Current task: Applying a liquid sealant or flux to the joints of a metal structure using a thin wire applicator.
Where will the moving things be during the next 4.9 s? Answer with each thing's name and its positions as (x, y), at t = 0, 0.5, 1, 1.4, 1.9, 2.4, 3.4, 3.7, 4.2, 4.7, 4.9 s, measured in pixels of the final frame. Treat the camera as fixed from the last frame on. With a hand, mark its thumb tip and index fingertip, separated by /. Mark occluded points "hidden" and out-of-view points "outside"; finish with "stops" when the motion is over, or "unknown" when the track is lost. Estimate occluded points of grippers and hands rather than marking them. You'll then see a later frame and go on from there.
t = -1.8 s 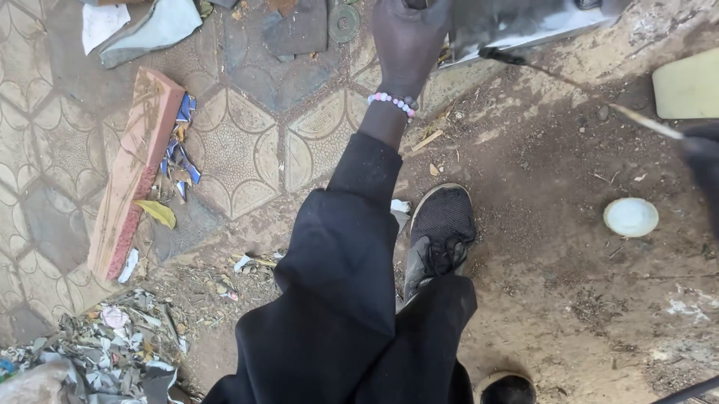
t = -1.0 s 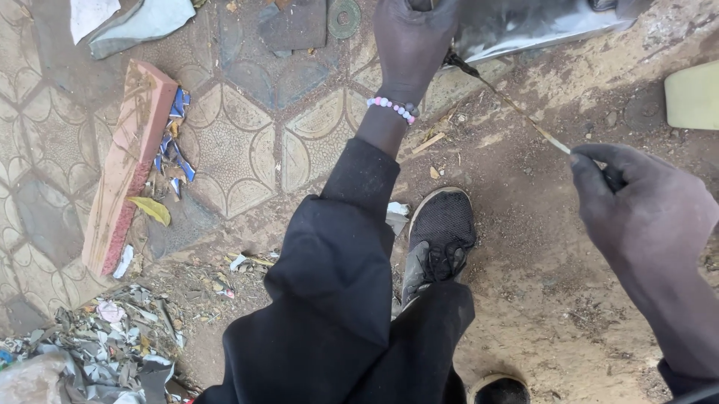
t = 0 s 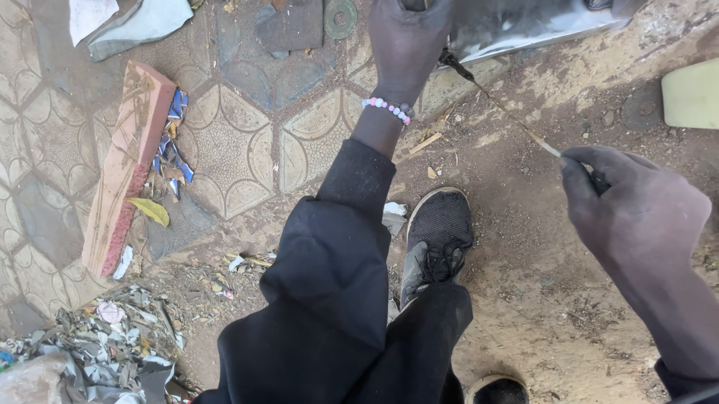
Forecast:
thin wire applicator with dark swab tip: (530, 134) (522, 153) (510, 151) (505, 153) (508, 137) (523, 119) (497, 69) (496, 67) (572, 9) (554, 13) (520, 49)
shiny sheet-metal box structure: (528, 20) (532, 19) (529, 21) (529, 19) (529, 21) (526, 16) outside outside outside outside outside
left hand: outside/(419, 28) outside/(422, 28) outside/(432, 24) outside/(436, 20) outside/(447, 12) outside/(421, 30) outside/(435, 10) outside/(433, 17) outside/(450, 12) outside/(443, 15) outside/(444, 22)
right hand: (567, 156)/(572, 146) (551, 186)/(543, 178) (538, 191)/(532, 185) (528, 193)/(520, 195) (533, 167)/(530, 162) (554, 144)/(552, 135) (518, 90)/(511, 88) (522, 95)/(516, 91) (597, 40)/(586, 31) (569, 43)/(558, 32) (548, 69)/(535, 68)

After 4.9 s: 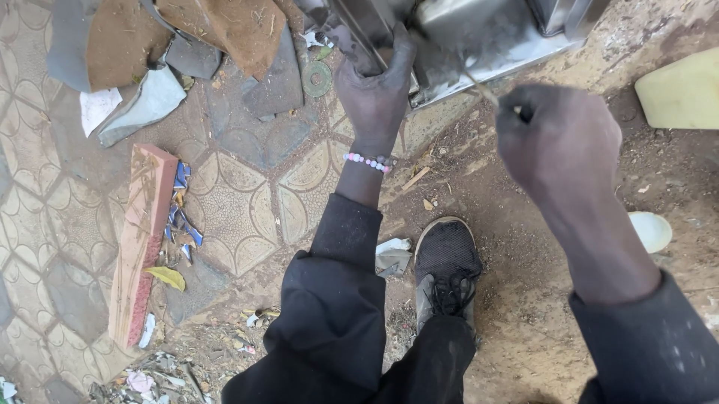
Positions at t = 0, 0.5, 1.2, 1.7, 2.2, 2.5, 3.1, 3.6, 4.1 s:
thin wire applicator with dark swab tip: (483, 90) (474, 113) (523, 40) (550, 106) (569, 138) (584, 144) (569, 156) stops
shiny sheet-metal box structure: (461, 29) (461, 33) (457, 30) (451, 21) (446, 16) (453, 13) (450, 4) (449, 22) (451, 24)
left hand: (404, 29)/(404, 82) (403, 30)/(411, 56) (403, 32)/(406, 64) (406, 37)/(410, 64) (403, 37)/(404, 74) (402, 37)/(401, 72) (405, 38)/(404, 71) (405, 38)/(405, 71) (404, 36)/(407, 56)
right hand: (514, 104)/(502, 104) (515, 137)/(506, 141) (560, 61)/(551, 51) (551, 144)/(550, 142) (579, 195)/(583, 193) (593, 199)/(597, 196) (569, 210)/(582, 207) (575, 190)/(554, 185) (571, 193)/(559, 193)

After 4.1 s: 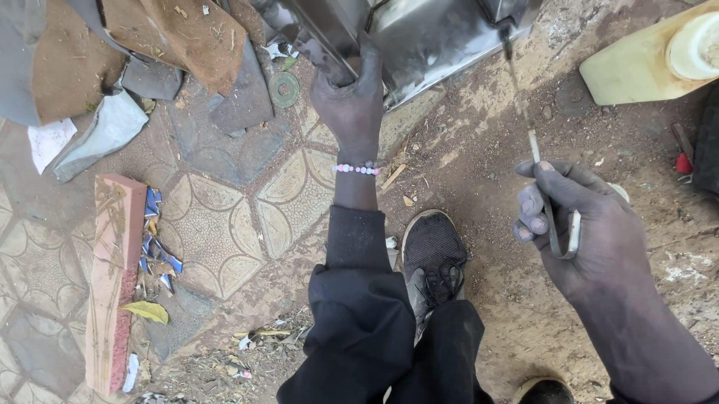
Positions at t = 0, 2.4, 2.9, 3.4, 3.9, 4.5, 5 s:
thin wire applicator with dark swab tip: (531, 132) hidden hidden (630, 114) (604, 111) (551, 138) (560, 129)
shiny sheet-metal box structure: (410, 25) (420, 22) (404, 9) (404, 7) stops
left hand: (367, 40)/(372, 58) (380, 53)/(380, 61) (366, 42)/(375, 75) (367, 41)/(375, 65) (365, 43)/(373, 66) (366, 36)/(372, 82) (364, 39)/(370, 79)

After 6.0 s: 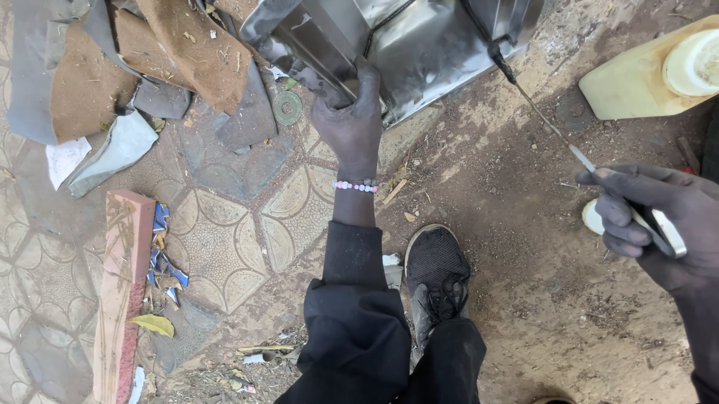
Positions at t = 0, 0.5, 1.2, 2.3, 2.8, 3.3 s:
thin wire applicator with dark swab tip: (573, 149) (541, 125) (537, 106) (536, 60) (478, 52) (446, 67)
left hand: (364, 62)/(373, 88) (366, 59)/(368, 66) (367, 59)/(373, 85) (357, 66)/(366, 66) (368, 57)/(376, 76) (368, 57)/(375, 71)
right hand: (604, 177)/(577, 180) (560, 148)/(541, 142) (548, 124)/(537, 119) (549, 78)/(535, 71) (492, 64)/(481, 58) (447, 82)/(441, 80)

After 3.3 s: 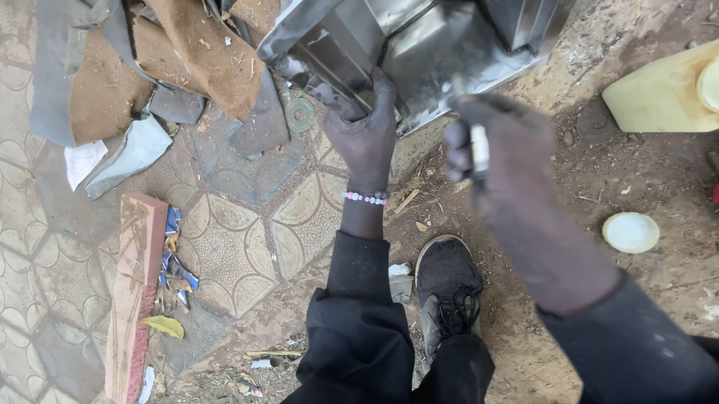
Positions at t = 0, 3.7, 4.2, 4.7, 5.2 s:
thin wire applicator with dark swab tip: (460, 88) hidden hidden (619, 130) (511, 68)
shiny sheet-metal box structure: (416, 38) (403, 18) (406, 23) (416, 35) (419, 45)
left hand: (381, 75)/(387, 88) (311, 115)/(342, 78) (381, 81)/(382, 87) (385, 81)/(386, 92) (384, 78)/(395, 105)

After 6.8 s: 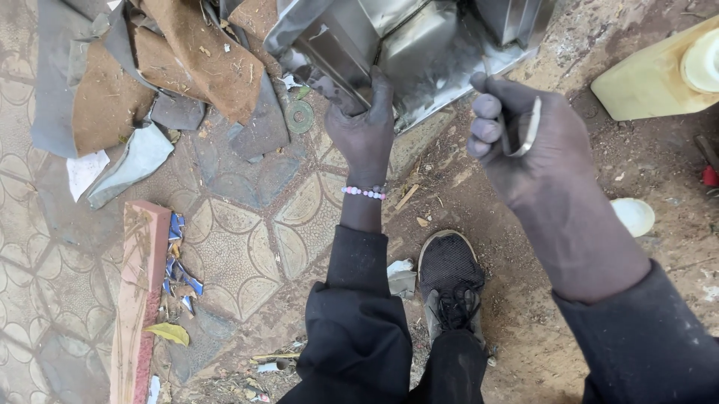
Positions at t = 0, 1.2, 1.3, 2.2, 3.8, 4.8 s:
thin wire applicator with dark swab tip: (486, 67) (581, 139) (587, 136) (538, 159) (421, 154) (458, 165)
shiny sheet-metal box structure: (410, 38) (404, 45) (404, 44) (406, 43) (404, 49) (397, 53)
left hand: (377, 71)/(388, 94) (376, 76)/(380, 83) (376, 75)/(382, 86) (378, 76)/(384, 91) (332, 109)/(361, 73) (358, 83)/(367, 79)
right hand: (489, 86)/(480, 79) (611, 167)/(592, 158) (619, 165)/(598, 157) (560, 190)/(534, 186) (427, 168)/(419, 179) (477, 178)/(461, 187)

